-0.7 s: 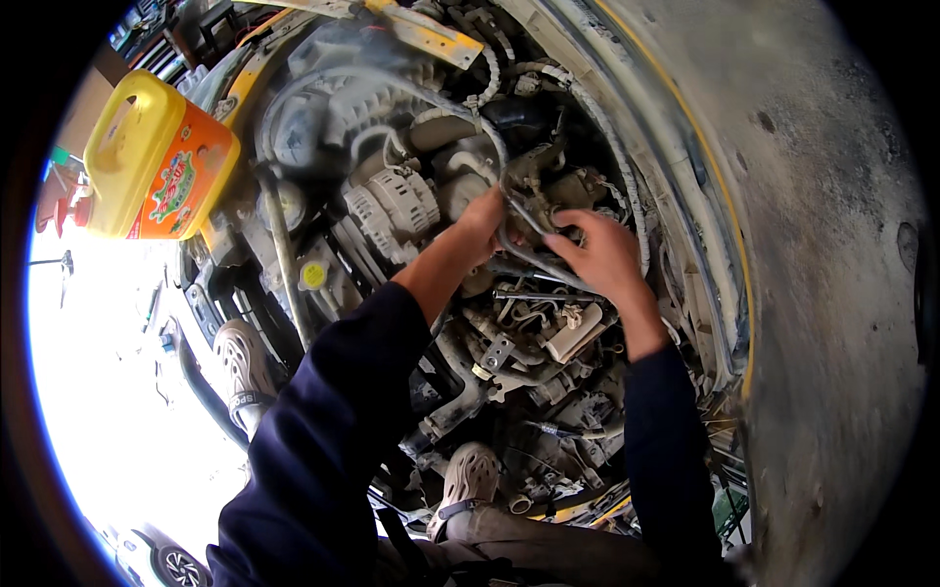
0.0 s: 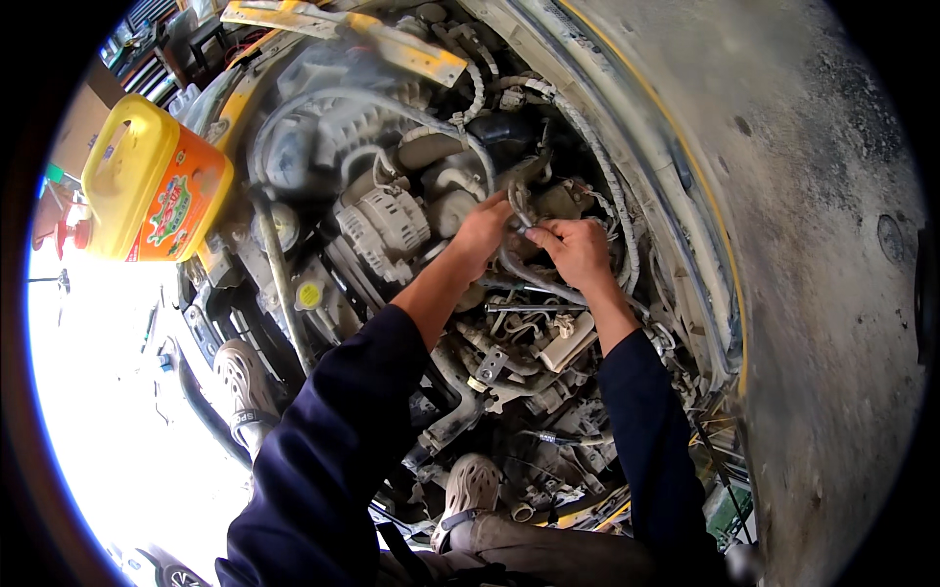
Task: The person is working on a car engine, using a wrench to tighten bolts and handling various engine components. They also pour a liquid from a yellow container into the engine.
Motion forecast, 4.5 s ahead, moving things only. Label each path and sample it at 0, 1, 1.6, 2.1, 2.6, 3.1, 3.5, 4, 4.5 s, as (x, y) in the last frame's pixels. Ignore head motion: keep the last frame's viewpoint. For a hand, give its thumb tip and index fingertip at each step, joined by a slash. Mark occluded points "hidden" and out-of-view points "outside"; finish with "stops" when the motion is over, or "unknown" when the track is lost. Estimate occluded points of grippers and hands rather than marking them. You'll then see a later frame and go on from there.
thin gray hose: (524, 222) (519, 220) (518, 224) (516, 228) (524, 219) (521, 213) (524, 207) (532, 199) (521, 207)
left hand: (514, 200)/(525, 198) (514, 200)/(522, 193) (512, 205)/(519, 192) (521, 172)/(521, 191) (553, 199)/(523, 191) (547, 199)/(523, 199) (548, 193)/(527, 190) (539, 183)/(516, 177) (526, 173)/(510, 160)

